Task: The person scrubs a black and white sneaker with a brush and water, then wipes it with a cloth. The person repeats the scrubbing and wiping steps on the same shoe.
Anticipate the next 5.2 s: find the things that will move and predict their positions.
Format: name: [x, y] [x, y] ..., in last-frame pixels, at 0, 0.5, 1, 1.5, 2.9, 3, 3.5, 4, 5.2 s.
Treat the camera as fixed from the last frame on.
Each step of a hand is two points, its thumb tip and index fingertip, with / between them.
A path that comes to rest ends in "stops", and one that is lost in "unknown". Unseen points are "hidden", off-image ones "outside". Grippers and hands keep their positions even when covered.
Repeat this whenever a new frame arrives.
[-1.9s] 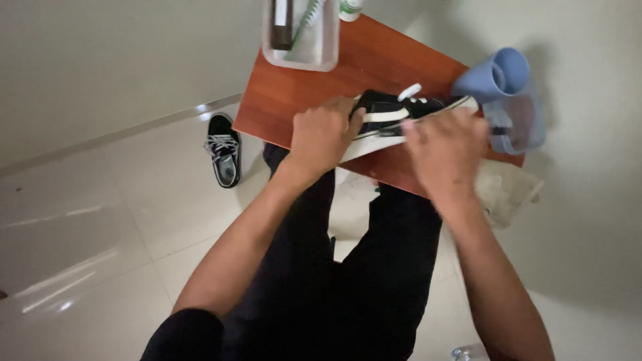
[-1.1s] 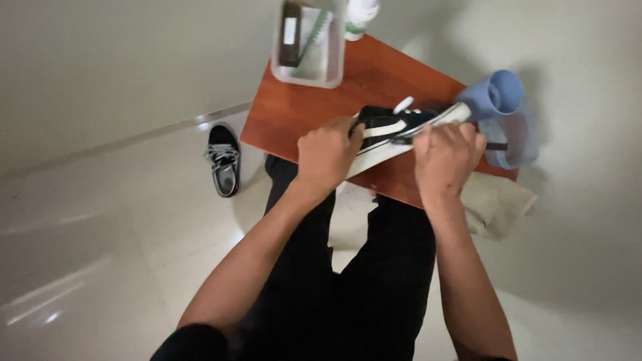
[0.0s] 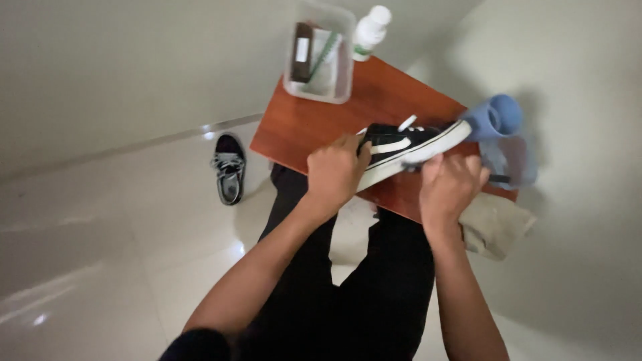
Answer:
black scrubbing toothbrush: [454, 173] [428, 174] [430, 177] [434, 174] [459, 175] [442, 178] [428, 183] [442, 173] [539, 140]
right hand: [436, 155]/[443, 171] [410, 162]/[416, 185] [411, 163]/[412, 179] [410, 163]/[415, 180] [445, 160]/[443, 172] [428, 167]/[425, 178] [408, 168]/[408, 182] [429, 159]/[432, 174] [538, 136]/[523, 146]

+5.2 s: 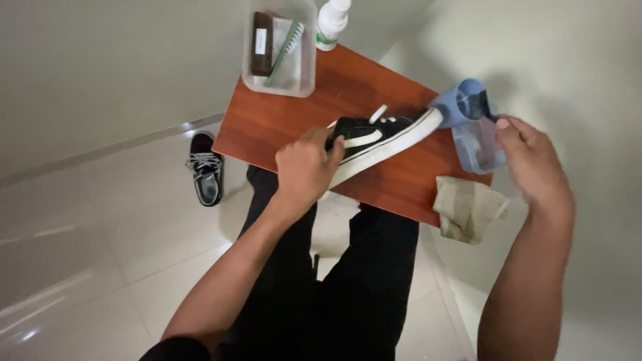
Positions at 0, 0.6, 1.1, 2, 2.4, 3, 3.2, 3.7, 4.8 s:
black and white sneaker: [369, 142] [373, 147] [370, 141] [379, 150] [381, 156] [376, 151] [376, 151] [368, 147] [368, 140]
black scrubbing toothbrush: [505, 125] [408, 171] [416, 166] [441, 168] [519, 165] [484, 154] [484, 149] [503, 172] [433, 155]
left hand: [338, 140]/[329, 145] [347, 144]/[333, 136] [343, 142]/[329, 136] [356, 153]/[343, 125] [358, 151]/[350, 128] [352, 146]/[345, 129] [352, 143]/[346, 127] [345, 143]/[337, 126] [343, 145]/[338, 124]
right hand: [503, 122]/[490, 133] [377, 161]/[389, 169] [398, 155]/[395, 173] [434, 152]/[445, 156] [516, 157]/[515, 153] [486, 154]/[484, 127] [486, 152]/[487, 165] [499, 170]/[486, 158] [408, 147]/[415, 156]

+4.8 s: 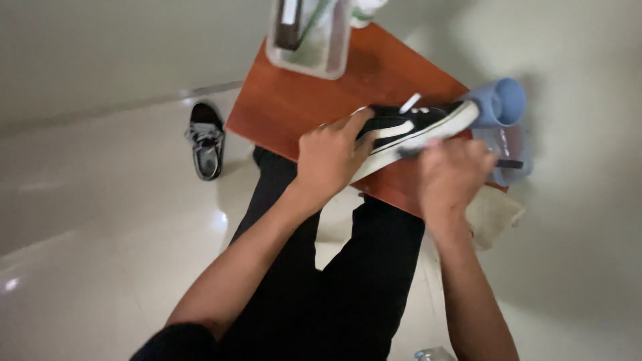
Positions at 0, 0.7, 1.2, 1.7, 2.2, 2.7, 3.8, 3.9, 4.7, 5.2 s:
black and white sneaker: [399, 135] [399, 138] [398, 138] [399, 135] [398, 136] [401, 138] [405, 143] [403, 144] [401, 147] [403, 150]
black scrubbing toothbrush: [461, 157] [468, 152] [478, 146] [479, 147] [478, 147] [468, 150] [454, 151] [471, 152] [451, 155] [453, 165]
left hand: [370, 138]/[369, 114] [372, 138]/[371, 119] [372, 137]/[372, 119] [371, 141]/[370, 121] [372, 141]/[370, 121] [370, 140]/[369, 118] [377, 146]/[376, 128] [376, 147]/[375, 128] [378, 152]/[377, 135] [378, 153]/[379, 140]
right hand: [435, 146]/[441, 157] [444, 132]/[445, 156] [453, 132]/[456, 150] [455, 129]/[456, 144] [457, 128]/[457, 150] [445, 133]/[443, 146] [440, 135]/[432, 153] [451, 131]/[447, 154] [418, 142]/[421, 161] [424, 150]/[429, 166]

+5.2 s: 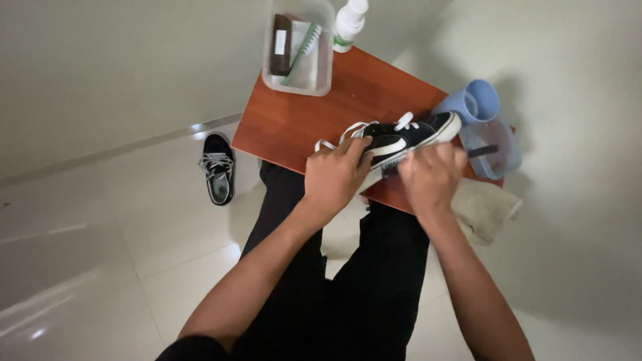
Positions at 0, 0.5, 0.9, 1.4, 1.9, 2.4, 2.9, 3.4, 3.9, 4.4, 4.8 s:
black scrubbing toothbrush: [439, 159] [452, 158] [449, 158] [445, 161] [420, 168] [432, 159] [445, 146] [457, 135] [470, 136] [454, 134] [434, 159]
right hand: [410, 149]/[418, 163] [430, 144]/[436, 158] [426, 147]/[428, 160] [416, 149]/[422, 165] [396, 160]/[399, 174] [405, 147]/[410, 166] [417, 137]/[424, 155] [427, 127]/[438, 139] [444, 128]/[455, 131] [431, 124]/[438, 141] [413, 148]/[418, 159]

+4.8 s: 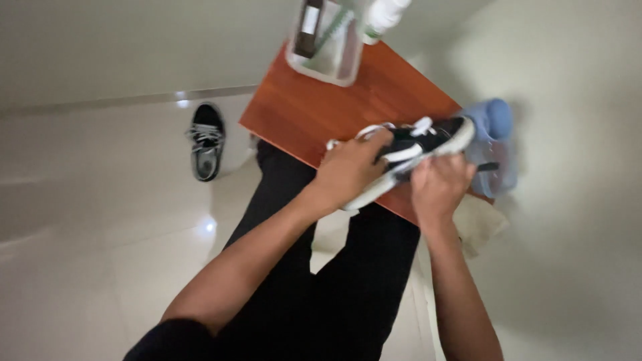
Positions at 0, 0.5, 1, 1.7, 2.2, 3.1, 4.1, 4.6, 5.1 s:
black scrubbing toothbrush: [445, 171] [438, 179] [455, 170] [454, 182] [445, 178] [475, 159] [457, 163] [431, 174] [443, 170]
right hand: [426, 158]/[429, 169] [423, 165]/[423, 176] [442, 153]/[440, 166] [447, 164]/[452, 174] [424, 162]/[424, 177] [455, 144]/[460, 151] [438, 153]/[433, 166] [401, 168]/[408, 180] [423, 157]/[421, 172]

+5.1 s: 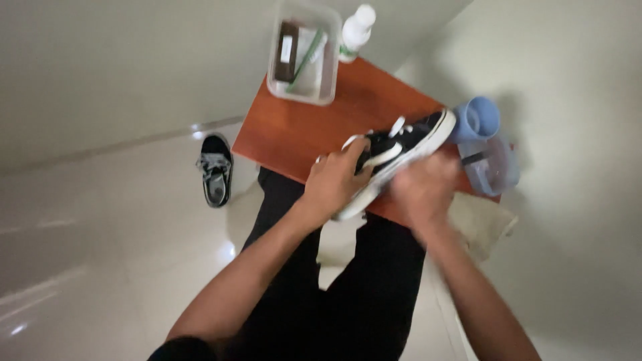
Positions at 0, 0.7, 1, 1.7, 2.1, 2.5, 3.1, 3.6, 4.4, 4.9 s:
black and white sneaker: [388, 159] [388, 159] [390, 159] [386, 157] [386, 157] [384, 155] [377, 157] stops
black scrubbing toothbrush: [431, 172] [460, 159] [463, 160] [494, 156] [415, 192] [434, 188] [406, 187] [397, 202] stops
right hand: [410, 163]/[410, 177] [434, 145]/[436, 160] [439, 143]/[444, 163] [474, 140]/[471, 162] [397, 176]/[399, 205] [431, 176]/[425, 189] [399, 184]/[401, 180] [373, 196]/[379, 191] [379, 190]/[384, 195] [373, 193]/[385, 208]

